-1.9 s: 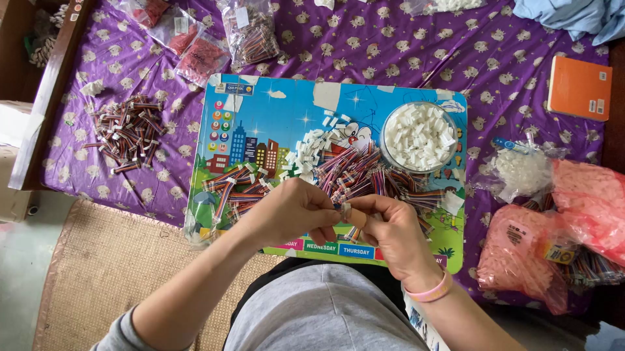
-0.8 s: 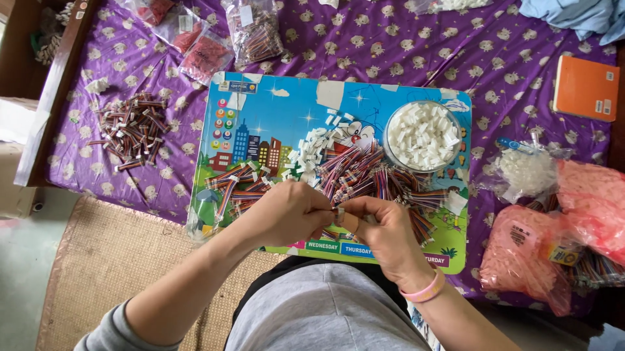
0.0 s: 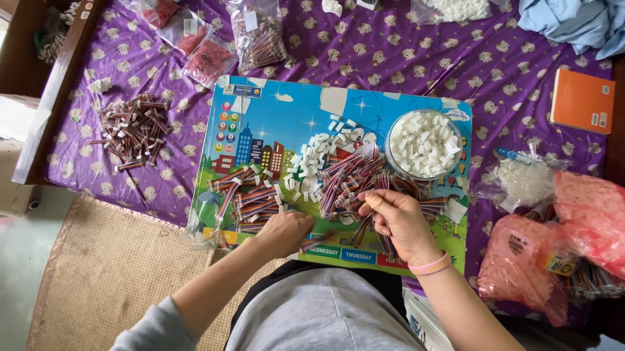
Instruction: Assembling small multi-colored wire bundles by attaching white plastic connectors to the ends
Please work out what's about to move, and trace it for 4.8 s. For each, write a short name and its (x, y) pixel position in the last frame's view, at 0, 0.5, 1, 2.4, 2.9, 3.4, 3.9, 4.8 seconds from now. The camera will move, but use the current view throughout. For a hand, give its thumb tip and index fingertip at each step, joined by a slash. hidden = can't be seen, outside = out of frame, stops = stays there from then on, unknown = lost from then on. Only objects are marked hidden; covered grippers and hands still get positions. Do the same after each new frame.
multi-colored wire bundle: (316, 241) (320, 236) (310, 213) (310, 198) (319, 219) (317, 220) (320, 218) (322, 217)
white plastic connector: hidden hidden hidden (350, 201) (338, 219) stops
left hand: (300, 238)/(301, 233) (307, 249)/(304, 240) (309, 220)/(304, 226) (322, 205)/(329, 211) (333, 228)/(337, 234) (326, 231)/(324, 242) (328, 233)/(327, 243) (328, 230)/(330, 236)
right hand: (368, 195)/(359, 196) (358, 209)/(351, 214) (315, 245)/(310, 246) (351, 210)/(336, 187) (342, 216)/(334, 213) (349, 221)/(338, 213) (351, 225)/(339, 212) (349, 227)/(338, 214)

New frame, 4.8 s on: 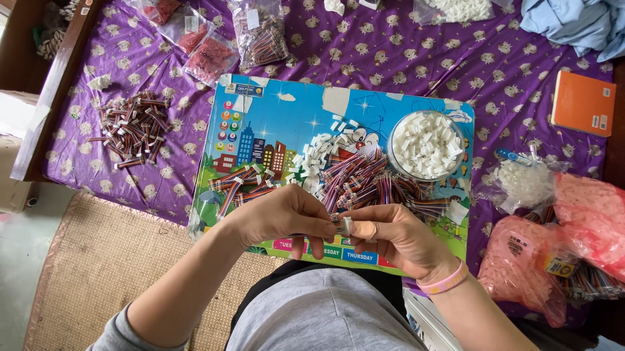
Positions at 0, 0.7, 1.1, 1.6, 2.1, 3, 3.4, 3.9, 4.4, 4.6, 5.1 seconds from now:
multi-colored wire bundle: (333, 224) (338, 226) (337, 225) (338, 225) (326, 225) (335, 224) (272, 198) hidden hidden hidden hidden
multi-colored wire bundle: hidden hidden hidden hidden hidden hidden hidden (348, 211) (337, 199) (330, 211) (335, 237)
left hand: (335, 235)/(337, 240) (339, 237)/(342, 242) (337, 237)/(341, 241) (338, 235)/(340, 240) (336, 211)/(336, 229) (335, 227)/(330, 242) (288, 197)/(285, 194) (351, 224)/(345, 218) (347, 200)/(355, 210) (327, 185)/(344, 186) (364, 213)/(361, 236)
right hand: (355, 230)/(344, 217) (360, 230)/(350, 223) (352, 231)/(345, 221) (342, 234)/(340, 228) (351, 221)/(344, 212) (338, 231)/(338, 222) (388, 185)/(378, 182) (350, 211)/(345, 231) (337, 229)/(346, 244) (333, 236)/(333, 248) (354, 202)/(346, 200)

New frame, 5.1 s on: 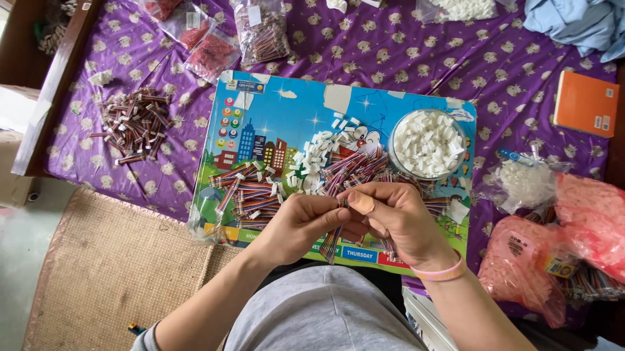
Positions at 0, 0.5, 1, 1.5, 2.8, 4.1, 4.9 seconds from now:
multi-colored wire bundle: (333, 234) (329, 237) (343, 210) (344, 208) (338, 232) (336, 222) (324, 221)
white plastic connector: hidden hidden hidden hidden (350, 229) (347, 226) (345, 216)
left hand: (363, 209)/(360, 232) (362, 214)/(356, 239) (360, 210)/(348, 239) (345, 209)/(350, 219) (340, 239)/(341, 248) (338, 234)/(339, 237) (335, 207)/(337, 222)
right hand: (353, 199)/(345, 197) (353, 200)/(346, 202) (355, 201)/(348, 197) (352, 190)/(345, 192) (357, 229)/(349, 222) (348, 226)/(344, 218) (347, 218)/(343, 208)

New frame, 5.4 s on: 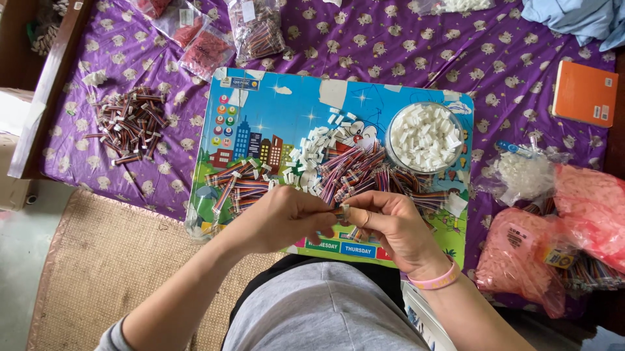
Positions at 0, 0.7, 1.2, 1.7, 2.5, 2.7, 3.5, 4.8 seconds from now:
multi-colored wire bundle: (332, 213) (330, 216) (269, 194) hidden hidden hidden hidden hidden
multi-colored wire bundle: hidden hidden (361, 228) (337, 226) (329, 213) (330, 237) (319, 212) (326, 230)
white plastic connector: hidden hidden hidden hidden hidden hidden (341, 206) (347, 225)
left hand: (331, 216)/(332, 232) (327, 219)/(327, 234) (291, 197)/(286, 183) (334, 218)/(338, 229) (324, 184)/(339, 183) (348, 214)/(359, 219) (321, 212)/(331, 216) (334, 237)/(338, 243)
right hand: (346, 212)/(342, 206) (326, 218)/(328, 212) (372, 242)/(374, 251) (340, 227)/(340, 236) (335, 241)/(339, 253) (355, 200)/(343, 203) (348, 215)/(341, 196) (354, 226)/(346, 218)

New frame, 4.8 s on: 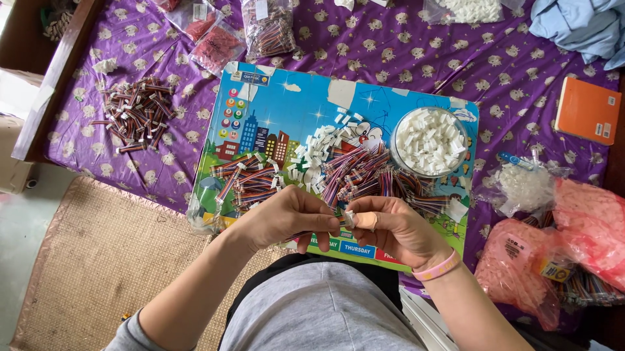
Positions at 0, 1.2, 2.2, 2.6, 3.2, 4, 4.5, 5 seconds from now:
white plastic connector: (350, 217) (345, 219) (341, 220) (340, 216) (337, 227) stops
left hand: (338, 226)/(341, 233) (332, 226)/(335, 228) (331, 228)/(331, 232) (333, 222)/(334, 227) (329, 234)/(331, 236) (329, 228)/(330, 233) (324, 224)/(330, 231) (330, 228)/(336, 232)
right hand: (357, 219)/(349, 212) (346, 220)/(341, 211) (340, 220)/(338, 213) (338, 217)/(338, 211) (336, 227)/(334, 221) (331, 226)/(332, 218) stops

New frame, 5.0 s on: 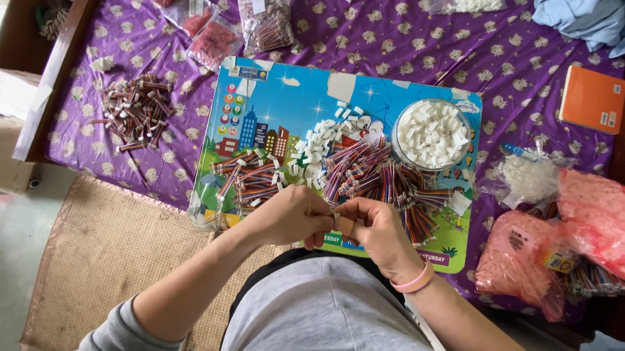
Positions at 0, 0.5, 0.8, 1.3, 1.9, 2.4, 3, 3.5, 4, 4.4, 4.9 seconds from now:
multi-colored wire bundle: (329, 217) (332, 208) (278, 183) hidden hidden hidden hidden hidden hidden hidden hidden
multi-colored wire bundle: hidden hidden hidden (375, 220) (360, 213) (351, 227) (355, 215) (342, 223) (366, 269) (393, 221) (419, 246)
left hand: (332, 225)/(338, 229) (333, 214)/(324, 218) (297, 191)/(295, 194) (328, 197)/(330, 189) (363, 216)/(363, 207) (346, 236)/(340, 220) (357, 213)/(350, 216) (347, 213)/(360, 213) (390, 258)/(397, 266) (396, 227)/(404, 230) (424, 257)/(423, 266)
right hand: (331, 220)/(332, 216) (338, 215)/(337, 209) (371, 216)/(369, 218) (378, 228)/(384, 228) (365, 212)/(360, 213) (354, 241)/(358, 252) (353, 243)/(350, 258) (341, 248)/(357, 272) (383, 224)/(371, 224) (424, 235)/(404, 193) (424, 223)/(401, 213)

